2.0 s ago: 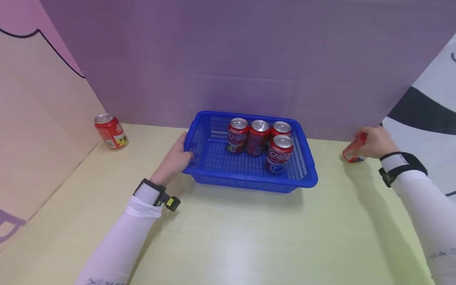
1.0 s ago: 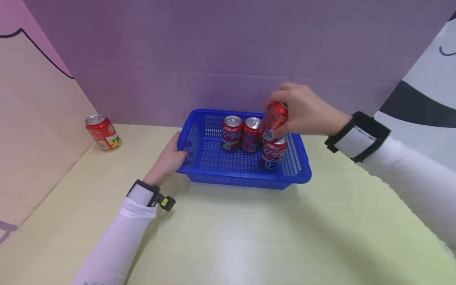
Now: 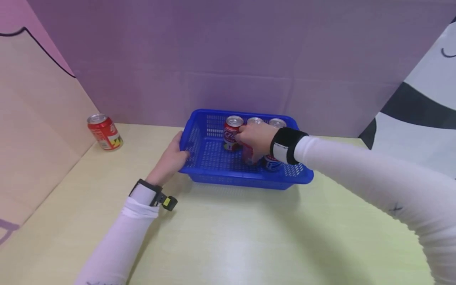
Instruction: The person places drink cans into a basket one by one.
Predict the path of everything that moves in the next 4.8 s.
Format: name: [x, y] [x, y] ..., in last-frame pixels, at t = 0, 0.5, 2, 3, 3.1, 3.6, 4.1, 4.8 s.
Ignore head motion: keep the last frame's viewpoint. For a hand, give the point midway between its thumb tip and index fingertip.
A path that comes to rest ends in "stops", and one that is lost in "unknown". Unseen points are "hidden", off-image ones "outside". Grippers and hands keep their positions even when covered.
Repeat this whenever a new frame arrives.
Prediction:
left hand: [188, 142] [186, 141] [187, 142] [183, 134] [173, 127] [104, 110] [113, 112] [121, 113]
right hand: [248, 154] [248, 151] [298, 153] stops

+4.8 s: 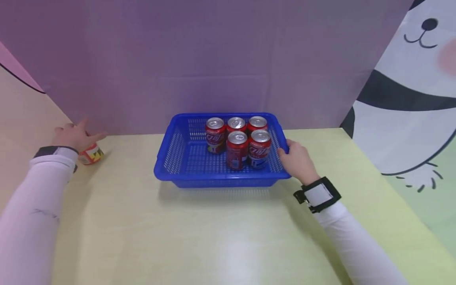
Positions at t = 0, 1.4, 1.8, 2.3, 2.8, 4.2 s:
red cola can with yellow print: [87, 149] [85, 150] [86, 149] [86, 150] [93, 134] [217, 149]
left hand: [98, 124] [98, 146] [98, 146] [97, 146] [104, 132] [226, 148]

